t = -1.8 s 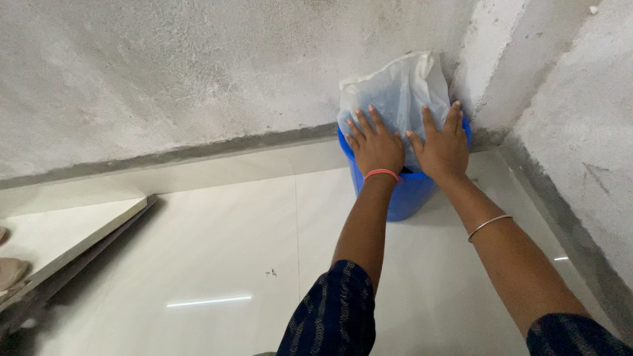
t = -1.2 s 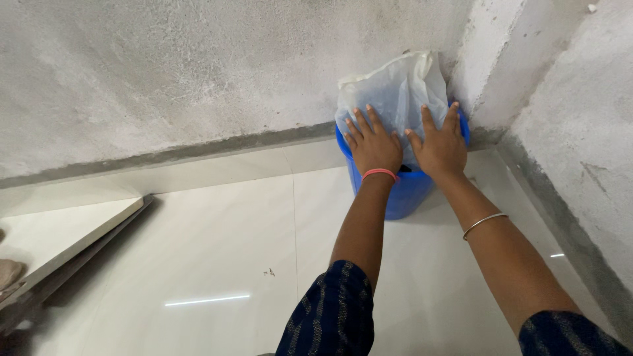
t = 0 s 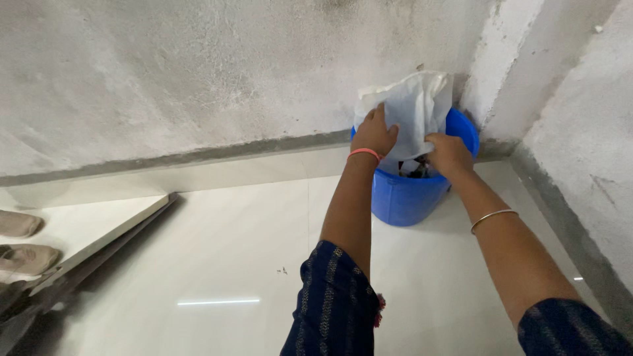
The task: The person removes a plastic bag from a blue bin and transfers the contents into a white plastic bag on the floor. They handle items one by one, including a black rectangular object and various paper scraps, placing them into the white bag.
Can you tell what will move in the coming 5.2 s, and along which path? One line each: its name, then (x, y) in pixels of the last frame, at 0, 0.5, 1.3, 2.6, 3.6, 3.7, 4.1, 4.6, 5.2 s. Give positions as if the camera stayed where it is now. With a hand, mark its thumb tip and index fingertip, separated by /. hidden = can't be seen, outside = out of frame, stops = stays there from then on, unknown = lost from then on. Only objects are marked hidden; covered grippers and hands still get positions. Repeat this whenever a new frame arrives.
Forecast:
white plastic bag: (408, 111) (395, 93) (395, 102) (386, 114) (436, 118) (437, 122) (438, 131) (431, 143) (442, 150)
left hand: (396, 127)/(379, 102) (399, 140)/(342, 124) (362, 135)/(363, 122) (360, 138)/(362, 132) (384, 130)/(382, 126) (388, 133)/(380, 142) (358, 109)/(367, 114) (350, 124)/(358, 126) (370, 110)/(375, 124)
right hand: (428, 159)/(426, 141) (432, 116)/(429, 94) (442, 145)/(445, 134) (422, 149)/(415, 139) (493, 94)/(497, 90) (497, 94)/(494, 89) (504, 94)/(491, 96) (487, 126)/(491, 118) (481, 131)/(487, 129)

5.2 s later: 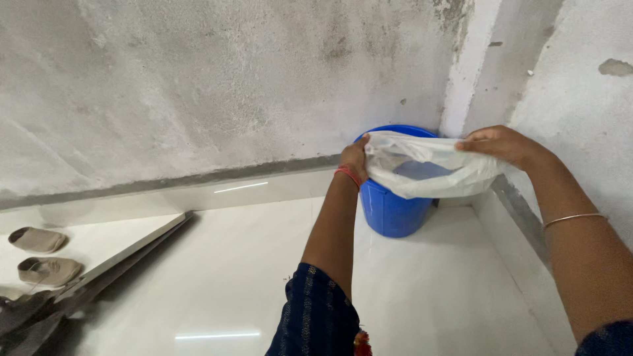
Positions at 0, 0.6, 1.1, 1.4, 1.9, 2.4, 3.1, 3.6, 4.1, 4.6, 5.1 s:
white plastic bag: (430, 166) (461, 173) (488, 175) (489, 215) (482, 242) (480, 243) (464, 255) (471, 252) (461, 240) (461, 240) (448, 239)
blue plastic bin: (397, 188) (397, 188) (397, 188) (397, 188) (397, 188) (397, 188) (397, 188) (397, 188) (397, 188) (384, 184) (374, 188)
left hand: (366, 132)/(371, 145) (397, 141)/(392, 152) (431, 177)/(443, 166) (440, 192)/(444, 178) (446, 238)/(449, 212) (447, 228)/(448, 218) (439, 265)/(441, 260) (449, 258)/(453, 253) (454, 203)/(460, 195) (390, 213)/(377, 203) (417, 205)/(399, 185)
right hand: (461, 147)/(468, 146) (517, 147)/(523, 147) (524, 121)/(529, 121) (514, 188)/(518, 189) (487, 210)/(483, 210) (493, 269)/(464, 231) (465, 250)/(463, 243) (464, 242)/(458, 234) (460, 221)/(464, 217) (460, 183)/(462, 178) (430, 228)/(428, 217)

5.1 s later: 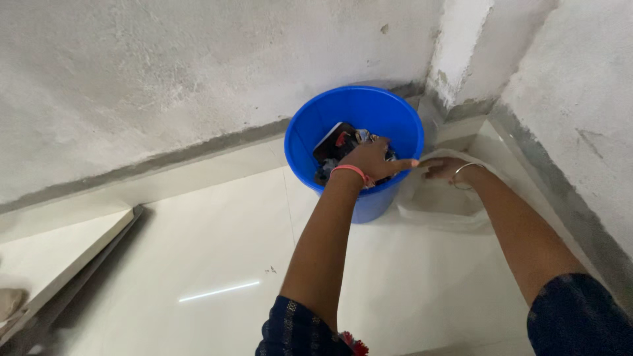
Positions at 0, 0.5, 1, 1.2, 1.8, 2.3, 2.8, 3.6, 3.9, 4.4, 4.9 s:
white plastic bag: (447, 192) (452, 178) (463, 178) stops
black-rimmed clear phone case: hidden hidden hidden hidden hidden (320, 132) (384, 97) (470, 163) (459, 175) (460, 190) (460, 190)
left hand: (413, 170)/(386, 141) (431, 148)/(402, 142) (343, 137)/(340, 140) (338, 142)/(338, 146) (336, 140)/(336, 136) (334, 136)/(300, 115) (369, 89)/(362, 70) (448, 166)/(431, 144) (440, 177)/(425, 165) (468, 131)/(463, 109) (343, 141)/(335, 144)
right hand: (424, 181)/(420, 165) (439, 172)/(438, 151) (417, 108)/(414, 105) (356, 144)/(352, 140) (365, 146)/(372, 146) (361, 129)/(353, 123) (429, 73)/(432, 61) (466, 152)/(462, 145) (455, 162)/(452, 159) (466, 104)/(463, 105) (367, 132)/(364, 127)

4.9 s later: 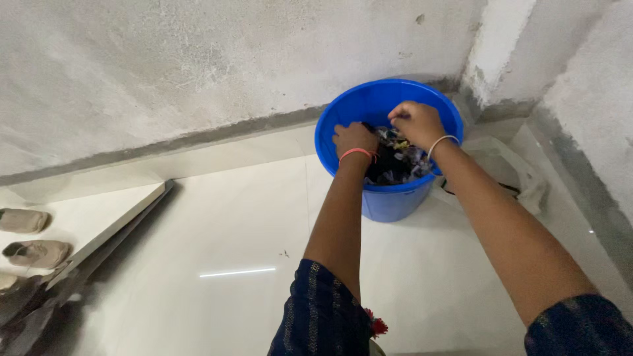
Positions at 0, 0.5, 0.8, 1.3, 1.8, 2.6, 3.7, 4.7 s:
dark brown rectangular case with white edge: (368, 132) (364, 136) (372, 112) (414, 88) (512, 77) (495, 189) (461, 189) (461, 189)
crumpled black plastic: (384, 163) (384, 163) (384, 163) (384, 163) (384, 163) (384, 163) (370, 155) (379, 104)
left hand: (370, 130)/(361, 133) (372, 158)/(367, 155) (371, 117)/(371, 117) (399, 98)/(407, 87) (486, 99)/(504, 78) (489, 178)/(486, 175) (346, 139)/(343, 123) (376, 115)/(380, 108)
right hand: (395, 122)/(393, 117) (398, 161)/(393, 151) (396, 130)/(396, 109) (422, 86)/(430, 71) (530, 80)/(532, 59) (498, 169)/(500, 163) (381, 154)/(377, 139) (381, 113)/(388, 104)

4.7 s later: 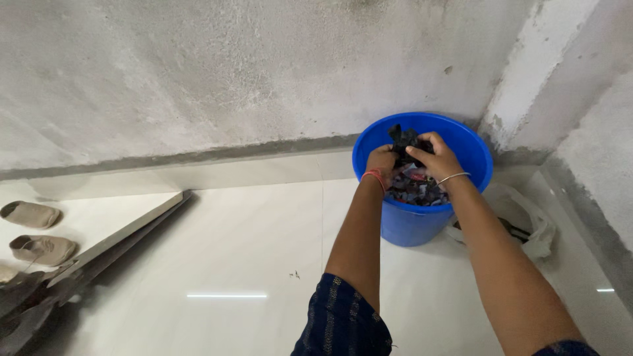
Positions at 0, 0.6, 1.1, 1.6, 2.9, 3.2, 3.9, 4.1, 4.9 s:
crumpled black plastic: (407, 143) (407, 156) (415, 156) (405, 157) (406, 152) (408, 150) (420, 153) (419, 151) (409, 157)
left hand: (399, 153)/(404, 147) (399, 161)/(394, 151) (406, 156)/(406, 149) (398, 159)/(392, 146) (400, 157)/(396, 150) (408, 154)/(398, 150) (415, 160)/(406, 159) (410, 148)/(403, 151) (406, 142)/(405, 150)
right hand: (410, 151)/(416, 144) (417, 157)/(416, 149) (421, 160)/(414, 136) (413, 156)/(405, 150) (414, 152)/(412, 150) (414, 155)/(416, 150) (427, 154)/(423, 151) (429, 151)/(427, 149) (419, 152)/(412, 149)

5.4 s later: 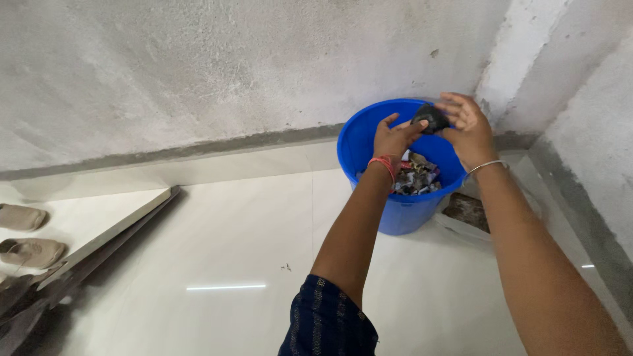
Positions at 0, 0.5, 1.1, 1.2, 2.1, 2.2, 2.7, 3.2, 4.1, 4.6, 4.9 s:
blue plastic bin: (404, 162) (404, 162) (404, 162) (404, 162) (404, 162) (404, 162) (416, 152) (422, 158) (437, 152) stops
crumpled black plastic: (430, 119) (499, 126) (504, 188) (502, 189) hidden hidden hidden hidden hidden hidden hidden
left hand: (424, 122)/(399, 114) (488, 133)/(466, 108) (489, 193)/(481, 176) (490, 193)/(486, 181) (393, 145)/(395, 130) (395, 146)/(396, 132) (376, 143)/(376, 133) (360, 152)/(364, 135) (370, 149)/(378, 124) (368, 148)/(373, 128) (374, 140)/(379, 123)
right hand: (436, 133)/(438, 101) (506, 138)/(496, 112) (505, 195)/(504, 181) (501, 200)/(500, 188) (431, 126)/(428, 120) (403, 145)/(399, 142) (399, 179)/(400, 153) (399, 192)/(402, 169) (403, 191)/(392, 173) (408, 179)/(402, 174) (417, 164)/(415, 155)

